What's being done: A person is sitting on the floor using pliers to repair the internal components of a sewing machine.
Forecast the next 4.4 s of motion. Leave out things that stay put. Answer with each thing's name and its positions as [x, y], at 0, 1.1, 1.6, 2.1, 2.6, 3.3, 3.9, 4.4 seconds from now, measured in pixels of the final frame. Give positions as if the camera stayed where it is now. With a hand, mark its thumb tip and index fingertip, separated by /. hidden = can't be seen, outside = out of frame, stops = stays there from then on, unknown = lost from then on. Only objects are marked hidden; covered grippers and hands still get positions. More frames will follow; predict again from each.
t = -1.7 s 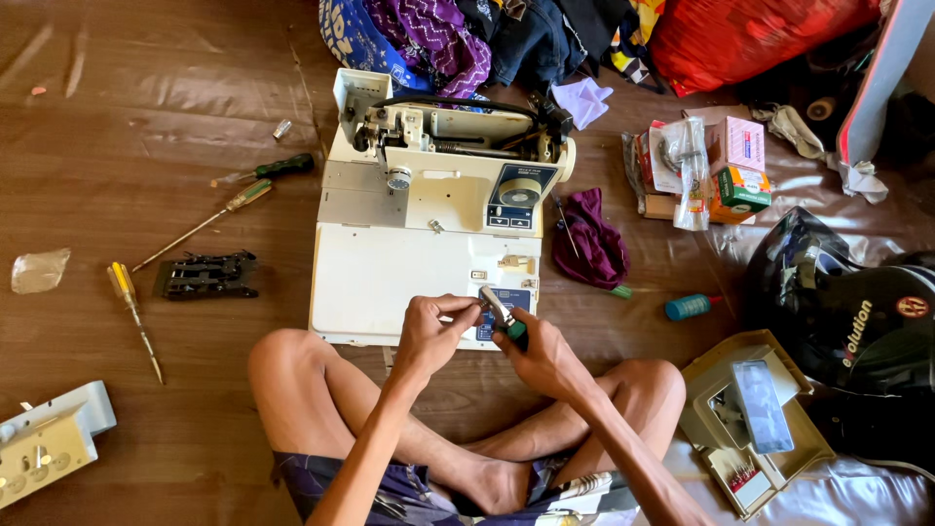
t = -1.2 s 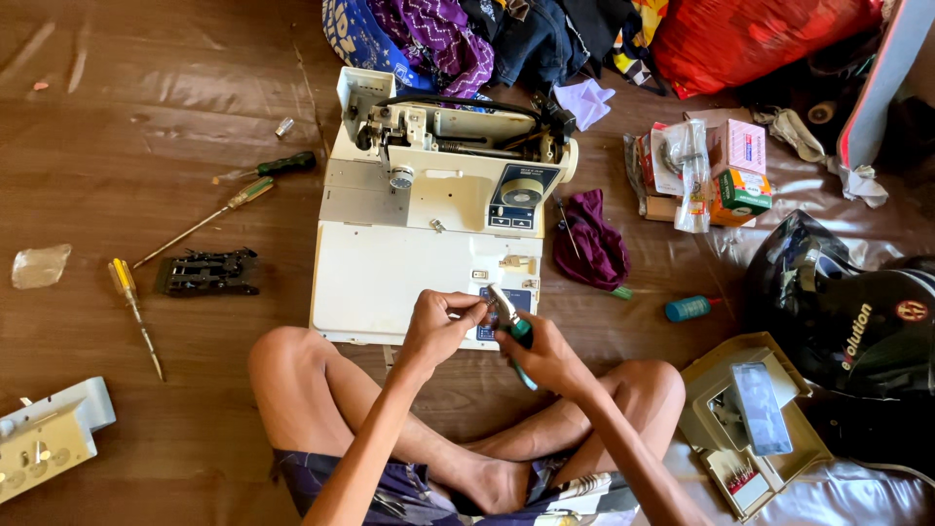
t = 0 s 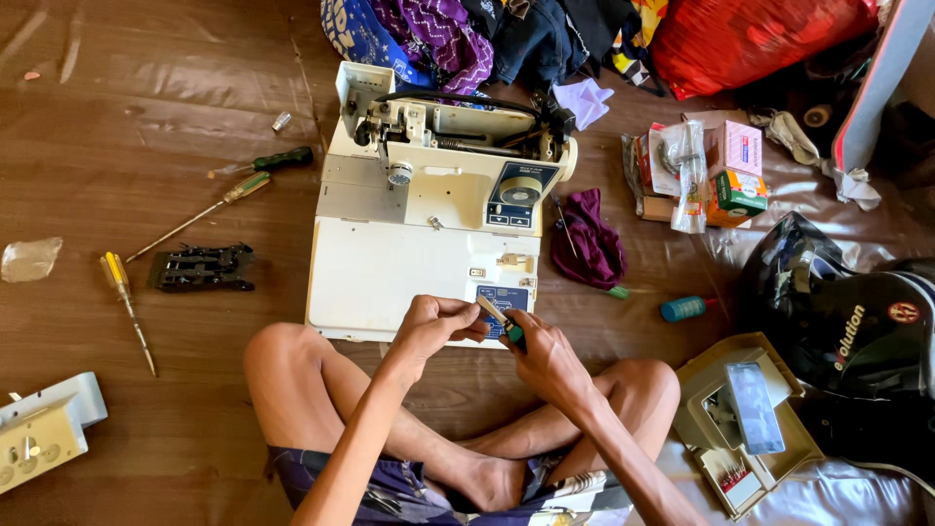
left hand: [483, 306]/[488, 312] [476, 295]/[491, 309] [475, 285]/[487, 307] [491, 326]/[492, 313] [486, 322]/[486, 318] [477, 320]/[482, 314] [473, 315]/[480, 312] [481, 312]/[482, 309]
right hand: [505, 342]/[504, 314] [506, 339]/[508, 316] [503, 336]/[506, 316] [495, 342]/[495, 323] [489, 349]/[492, 331] [492, 343]/[491, 324] stops

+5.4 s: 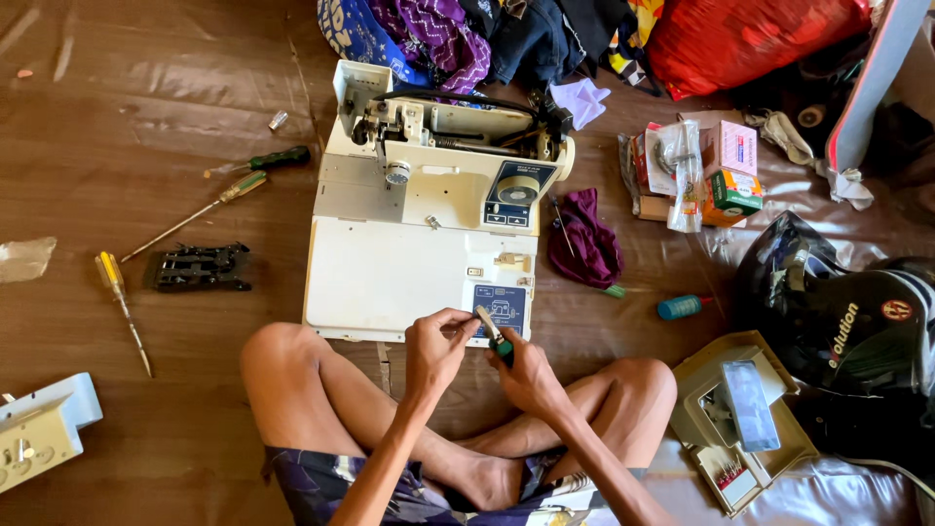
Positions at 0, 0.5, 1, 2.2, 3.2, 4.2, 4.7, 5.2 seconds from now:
green-handled pliers: [497, 338] [502, 330] [504, 339] [505, 333] [512, 335] [521, 321] [522, 331] [517, 332]
left hand: [478, 322]/[478, 319] [489, 317]/[486, 311] [475, 324]/[483, 322] [470, 316]/[476, 312] [475, 320]/[483, 314] [486, 324]/[486, 314] [485, 316]/[491, 303] [480, 313]/[485, 304]
right hand: [486, 356]/[490, 341] [491, 341]/[497, 323] [484, 355]/[493, 342] [500, 343]/[502, 320] [507, 351]/[511, 331] [543, 339]/[530, 315] [516, 339]/[517, 322] [507, 342]/[506, 322]

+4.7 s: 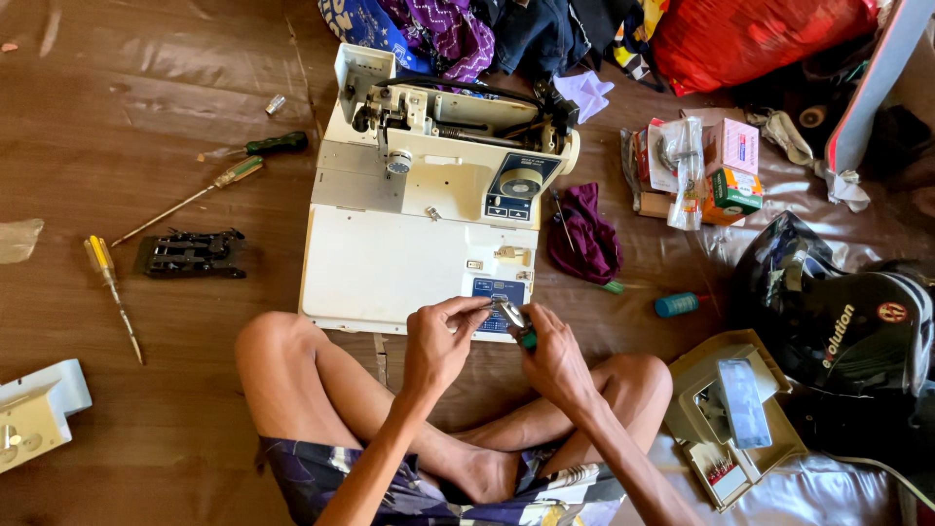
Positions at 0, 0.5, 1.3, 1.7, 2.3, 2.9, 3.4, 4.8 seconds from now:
green-handled pliers: [522, 327] [516, 328] [515, 318] [510, 323] [505, 328] [511, 352] [531, 344] [496, 342]
tiny metal part: [492, 302] [488, 305] [482, 306] [479, 313] [478, 315] [485, 322] hidden [475, 318]
left hand: [486, 312]/[493, 299] [482, 309]/[487, 300] [480, 319]/[483, 301] [482, 330]/[478, 309] [479, 325]/[475, 310] [477, 325]/[480, 315] [450, 328]/[443, 300] [466, 325]/[471, 319]
right hand: [516, 335]/[517, 318] [506, 339]/[506, 318] [526, 345]/[519, 320] [527, 347]/[518, 315] [509, 353]/[507, 321] [492, 365]/[490, 348] [507, 360]/[500, 326] [476, 353]/[489, 354]

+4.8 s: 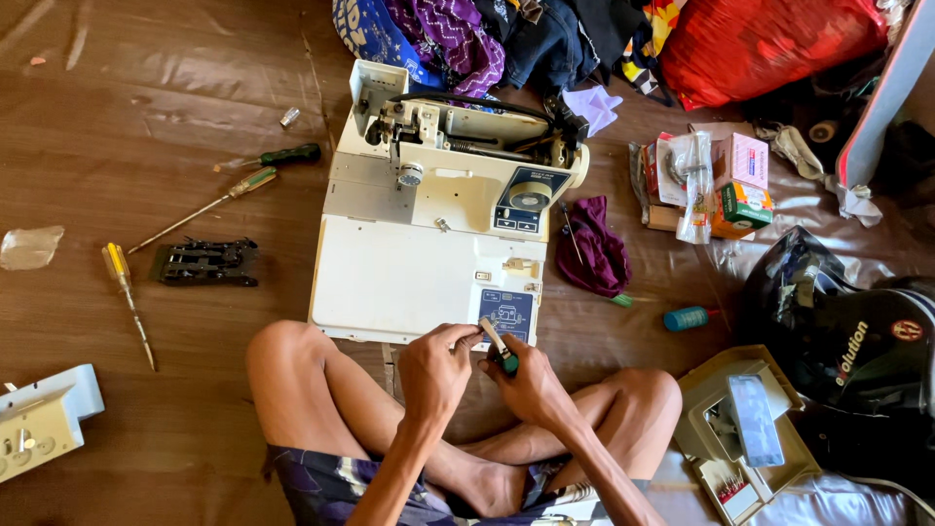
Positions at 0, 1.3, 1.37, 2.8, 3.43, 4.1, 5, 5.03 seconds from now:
green-handled pliers: [504, 352] [518, 355] [519, 357] [515, 361] [498, 364] [501, 377] [513, 364] [513, 364]
tiny metal part: [484, 329] [499, 337] [501, 339] [492, 336] [487, 338] [482, 340] [489, 331] [490, 331]
left hand: [475, 336]/[479, 330] [502, 345]/[504, 342] [500, 351]/[502, 344] [481, 353]/[489, 338] [471, 344]/[475, 311] [488, 360]/[490, 335] [484, 339]/[486, 329] [484, 338]/[487, 328]
right hand: [484, 363]/[497, 365] [504, 366]/[514, 358] [505, 371]/[513, 365] [494, 379]/[507, 379] [481, 387]/[495, 386] [471, 397]/[488, 400] [504, 371]/[506, 351] [506, 371]/[508, 352]

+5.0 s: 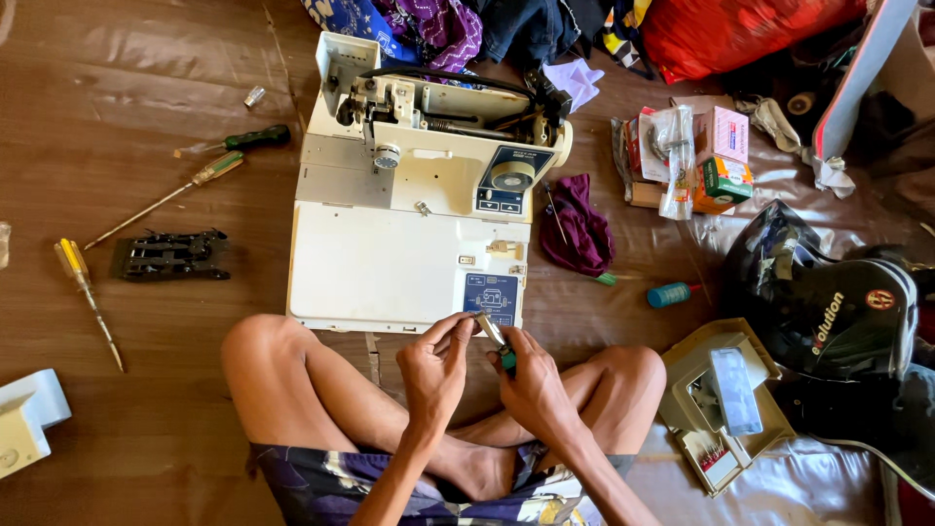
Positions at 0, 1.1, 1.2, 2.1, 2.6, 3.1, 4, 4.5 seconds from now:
green-handled pliers: [503, 348] [510, 340] [510, 338] [505, 333] [517, 338] [517, 336] [514, 349] [509, 346]
tiny metal part: [478, 316] [483, 311] [482, 312] [474, 325] [490, 314] [490, 315] [491, 321] [493, 332]
left hand: [472, 324]/[475, 314] [477, 323]/[480, 309] [484, 327]/[480, 313] [478, 331]/[480, 326] [486, 327]/[490, 309] [484, 327]/[484, 310] [491, 326]/[494, 330] [496, 338]/[496, 334]
right hand: [495, 356]/[497, 337] [494, 349]/[504, 337] [497, 347]/[507, 335] [521, 344]/[509, 332] [499, 342]/[500, 329] [496, 347]/[503, 335] [481, 381]/[490, 370] [498, 379]/[495, 309]

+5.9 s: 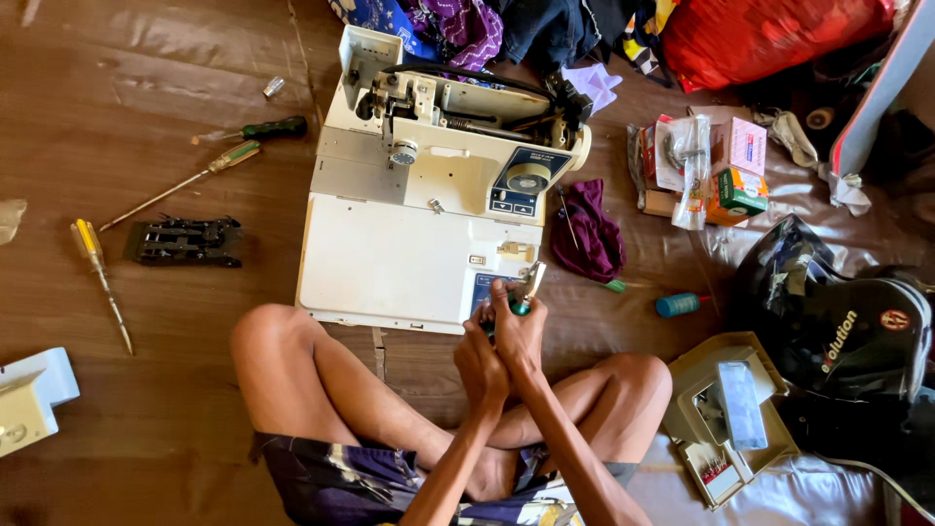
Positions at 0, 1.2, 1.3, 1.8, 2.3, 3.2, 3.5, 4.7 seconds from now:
green-handled pliers: [523, 301] [519, 318] [519, 322] [520, 328] [522, 326] [519, 328] [519, 330] [507, 349]
tiny metal part: hidden [514, 296] [513, 297] [508, 296] [507, 295] [496, 292] [494, 297] [490, 305]
left hand: [483, 322]/[488, 298] [512, 305]/[516, 293] [511, 302]/[512, 293] [508, 297]/[510, 292] [505, 297]/[507, 292] [493, 294]/[491, 293] [493, 303]/[491, 297] [487, 306]/[485, 300]
right hand: [488, 274]/[493, 300] [497, 326]/[497, 330] [491, 330]/[494, 330] [490, 329]/[499, 330] [488, 327]/[498, 329] [500, 332]/[510, 315] [503, 331]/[512, 330] [472, 353]/[483, 355]

